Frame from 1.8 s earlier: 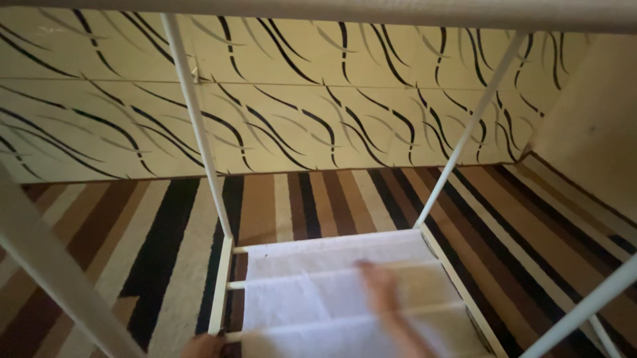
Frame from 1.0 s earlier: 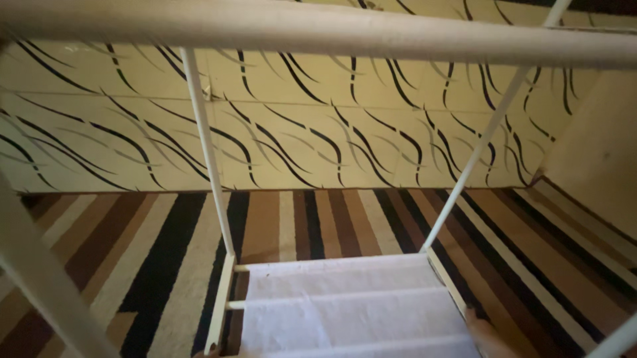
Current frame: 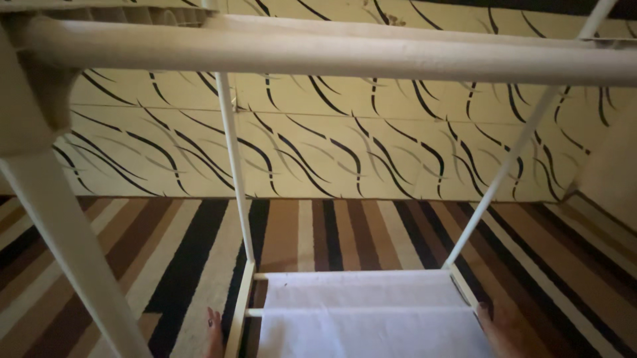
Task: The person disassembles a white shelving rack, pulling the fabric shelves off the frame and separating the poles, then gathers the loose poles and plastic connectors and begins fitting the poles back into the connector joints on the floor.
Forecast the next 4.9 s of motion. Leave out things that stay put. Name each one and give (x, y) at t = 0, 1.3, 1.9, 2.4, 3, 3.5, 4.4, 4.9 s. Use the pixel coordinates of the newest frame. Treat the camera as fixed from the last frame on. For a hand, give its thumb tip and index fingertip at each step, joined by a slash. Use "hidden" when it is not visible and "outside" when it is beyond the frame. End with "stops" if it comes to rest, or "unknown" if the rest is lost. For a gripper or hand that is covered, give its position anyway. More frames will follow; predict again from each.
left hand: (236, 315)/(228, 306) (222, 318)/(220, 306) (202, 304)/(206, 293) (225, 345)/(233, 340) outside/(291, 354) outside/(392, 346) (420, 301)/(370, 135) (387, 284)/(346, 127)
right hand: (481, 299)/(488, 308) (466, 299)/(480, 290) (510, 294)/(522, 305) (472, 314)/(486, 300) outside/(443, 322) outside/(496, 317) outside (598, 243)/(621, 148)

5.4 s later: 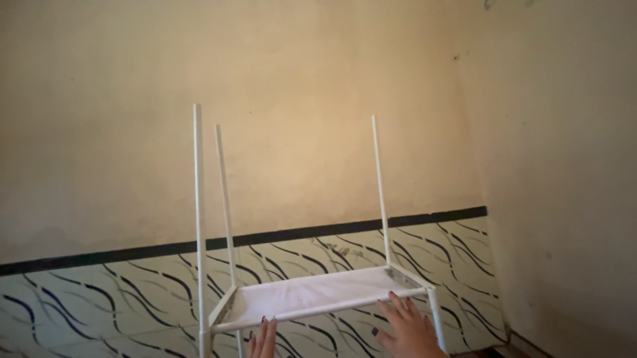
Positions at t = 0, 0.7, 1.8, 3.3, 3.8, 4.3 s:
white upright rack pole: outside outside outside (410, 173) (410, 182) (407, 195)
left hand: (287, 327)/(276, 299) outside outside (422, 280)/(427, 266) (427, 285)/(427, 281) (433, 282)/(430, 276)
right hand: (379, 336)/(381, 302) outside/(490, 357) outside (421, 216)/(420, 200) (416, 215)/(419, 200) (415, 217)/(413, 209)

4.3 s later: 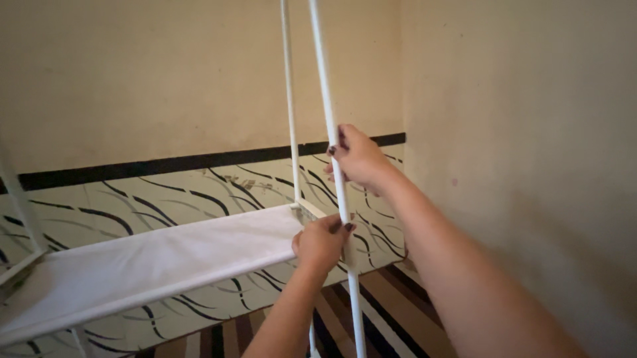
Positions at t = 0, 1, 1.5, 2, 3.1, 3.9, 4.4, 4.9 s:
white upright rack pole: (328, 109) (324, 124) (329, 124) (328, 130) (329, 139) (333, 129) (331, 135) (324, 101)
left hand: (351, 228)/(347, 220) (354, 231)/(347, 225) (357, 210)/(350, 201) (357, 208)/(347, 200) (363, 204)/(354, 199) (367, 200)/(354, 192) (365, 208)/(359, 204) (362, 214)/(355, 214)
right hand: (335, 148)/(334, 136) (316, 140)/(331, 152) (325, 134)/(336, 148) (320, 136)/(333, 144) (327, 132)/(346, 146) (328, 126)/(334, 145) (327, 143)/(345, 156) (321, 120)/(329, 140)

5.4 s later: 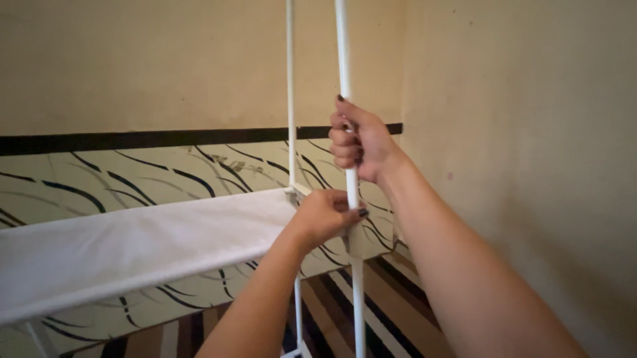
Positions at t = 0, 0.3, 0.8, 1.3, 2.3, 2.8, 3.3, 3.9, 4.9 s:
white upright rack pole: (345, 89) (345, 88) (344, 86) (347, 85) (352, 136) hidden hidden (346, 79) (336, 24)
left hand: (363, 214)/(360, 209) (360, 206)/(362, 205) (361, 204)/(359, 209) (363, 209)/(353, 209) (362, 198)/(364, 201) (368, 182)/(372, 188) (379, 187)/(375, 189) (331, 198)/(334, 188) (48, 108)/(35, 87)
right hand: (340, 96)/(351, 126) (344, 104)/(347, 131) (331, 91)/(333, 118) (332, 99)/(345, 119) (341, 92)/(344, 108) unknown

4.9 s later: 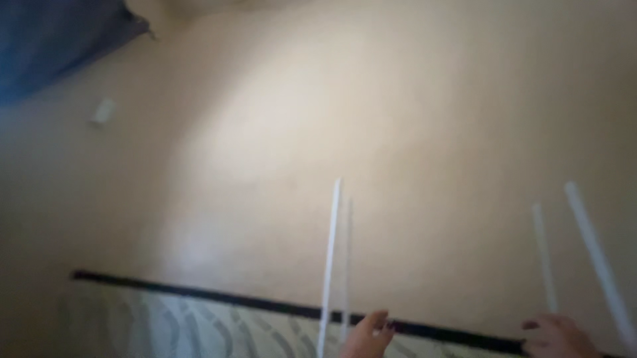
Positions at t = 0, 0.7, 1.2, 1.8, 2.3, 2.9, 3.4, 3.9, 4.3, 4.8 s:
left hand: (394, 324)/(385, 308) outside outside outside unknown
right hand: (523, 341)/(526, 320) outside outside outside unknown

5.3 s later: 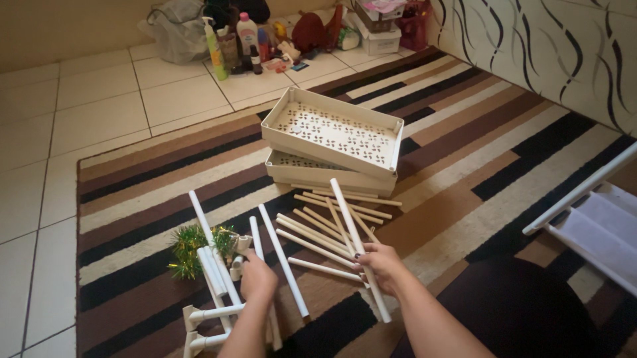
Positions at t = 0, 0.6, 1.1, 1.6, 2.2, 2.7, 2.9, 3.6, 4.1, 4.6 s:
medium white pole: (360, 251) (359, 251) (355, 245) (356, 242) (356, 243) (355, 241) (353, 237) (353, 241) (358, 253) (363, 267)
shorter white pole: (265, 281) (292, 250) (338, 237) (326, 246) (327, 254) stops
long white pole: (227, 278) (227, 278) (227, 278) (227, 278) (220, 273) (224, 248) (263, 224) (331, 216) (323, 227) (280, 244)
left hand: (264, 266)/(257, 256) (303, 254)/(298, 253) (347, 248)/(351, 242) (335, 257)/(336, 249) (244, 263)/(237, 257) (248, 251)/(239, 245) (280, 223)/(278, 211) (345, 233)/(348, 221) (340, 240)/(339, 230) (297, 247)/(294, 241)
right hand: (357, 261)/(355, 248) (358, 260)/(354, 250) (357, 252)/(349, 244) (360, 250)/(357, 241) (360, 250)/(357, 241) (359, 249)/(356, 239) (359, 246)/(356, 236) (357, 247)/(352, 239) (361, 263)/(362, 256) (362, 267)/(363, 259)

